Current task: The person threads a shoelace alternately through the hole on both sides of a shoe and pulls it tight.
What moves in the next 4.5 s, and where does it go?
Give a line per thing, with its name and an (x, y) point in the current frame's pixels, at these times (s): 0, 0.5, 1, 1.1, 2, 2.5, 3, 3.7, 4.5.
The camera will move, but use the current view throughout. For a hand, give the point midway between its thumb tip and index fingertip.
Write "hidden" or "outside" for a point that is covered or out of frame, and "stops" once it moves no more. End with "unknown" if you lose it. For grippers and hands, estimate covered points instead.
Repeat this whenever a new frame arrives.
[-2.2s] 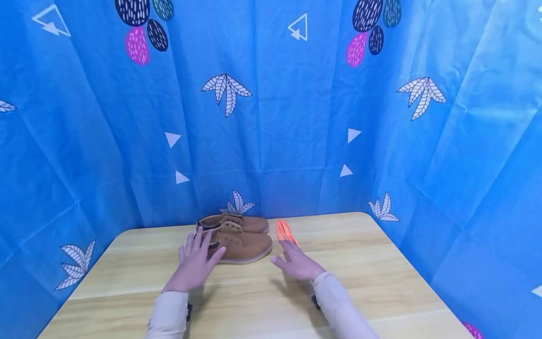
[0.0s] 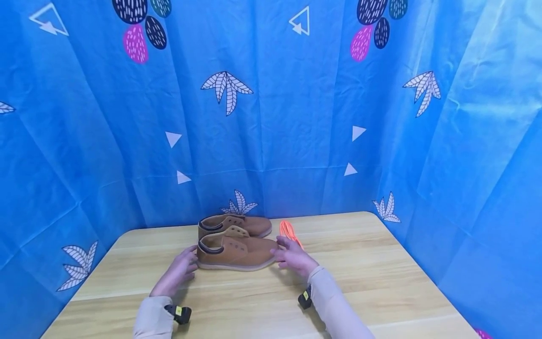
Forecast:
brown leather shoe: (238, 253) (240, 256) (243, 263) (244, 264) (256, 277) (264, 277) stops
left hand: (191, 252) (196, 262) (202, 270) (204, 273) (216, 281) (229, 283) stops
right hand: (270, 246) (271, 253) (273, 260) (274, 261) (289, 276) (297, 276) (300, 277) (299, 271) (284, 237)

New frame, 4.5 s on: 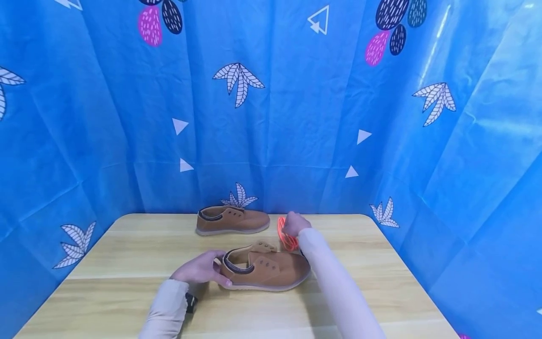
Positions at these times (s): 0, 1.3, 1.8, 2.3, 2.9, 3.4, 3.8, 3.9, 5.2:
orange shoelace: (286, 235) (288, 229) (287, 202) (290, 167) (276, 187) (267, 240) (283, 281) (284, 281) (274, 260)
left hand: (228, 275) (227, 273) (228, 272) (228, 273) (228, 274) (229, 243) (254, 266) (254, 268) (220, 268)
right hand: (282, 233) (282, 220) (288, 191) (288, 168) (276, 189) (263, 244) (259, 264) (259, 265) (309, 270)

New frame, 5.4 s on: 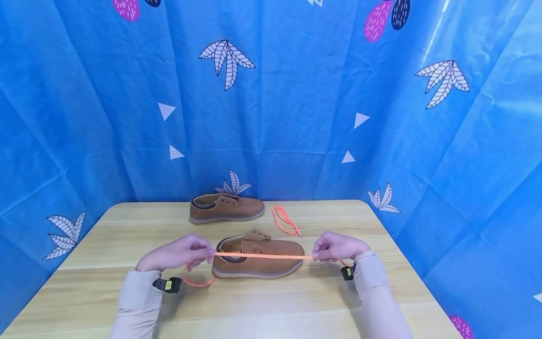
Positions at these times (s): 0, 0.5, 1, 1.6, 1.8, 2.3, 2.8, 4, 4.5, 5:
orange shoelace: (263, 256) (264, 262) (254, 262) (256, 279) (260, 280) (266, 281) (255, 283) stops
left hand: (207, 260) (195, 263) (170, 256) (164, 259) (179, 261) (221, 271) (239, 277) (254, 248) (256, 251) (256, 253)
right hand: (312, 261) (323, 270) (325, 273) (323, 274) (321, 271) (246, 264) (240, 280) (270, 261) (268, 272) (267, 275)

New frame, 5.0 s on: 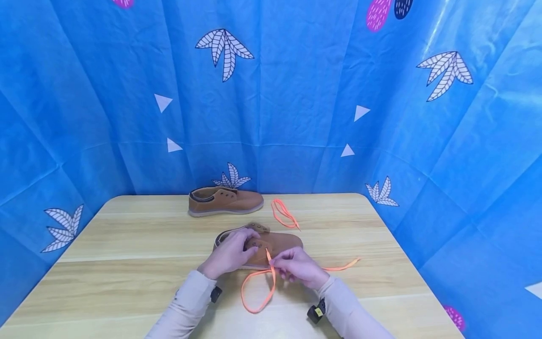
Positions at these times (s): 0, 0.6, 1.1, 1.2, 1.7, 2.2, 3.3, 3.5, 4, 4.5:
left hand: (255, 246) (260, 249) (262, 250) (263, 250) (262, 252) (262, 250) (256, 228) stops
right hand: (266, 267) (263, 264) (263, 263) (263, 263) (263, 263) (267, 241) (263, 242) (264, 235) (268, 240) (269, 241)

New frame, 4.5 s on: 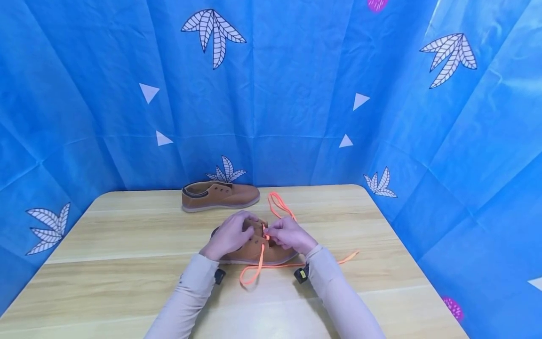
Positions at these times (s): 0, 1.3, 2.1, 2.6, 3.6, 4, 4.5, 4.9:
orange shoelace: (247, 268) (248, 269) (250, 270) (252, 271) (261, 261) (262, 244) (261, 231) (261, 228)
left hand: (251, 225) (252, 227) (252, 230) (242, 237) stops
right hand: (266, 237) (258, 222) (257, 212) (258, 216) (258, 187) (260, 171) (261, 154) (265, 142)

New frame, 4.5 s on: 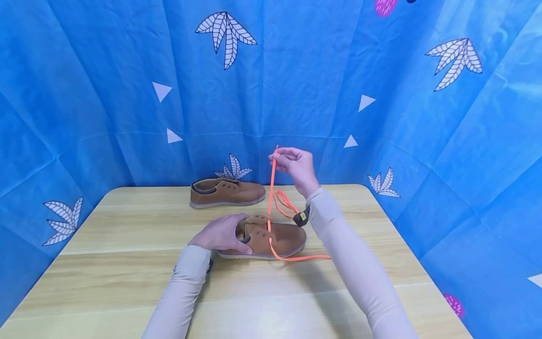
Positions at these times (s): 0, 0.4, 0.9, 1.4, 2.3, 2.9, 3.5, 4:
left hand: (247, 235) (247, 234) (248, 234) (249, 235) (248, 234) (248, 234) (254, 223) (256, 234)
right hand: (270, 152) (274, 141) (280, 160) (243, 262) (245, 290) (248, 307) (241, 298) (236, 297)

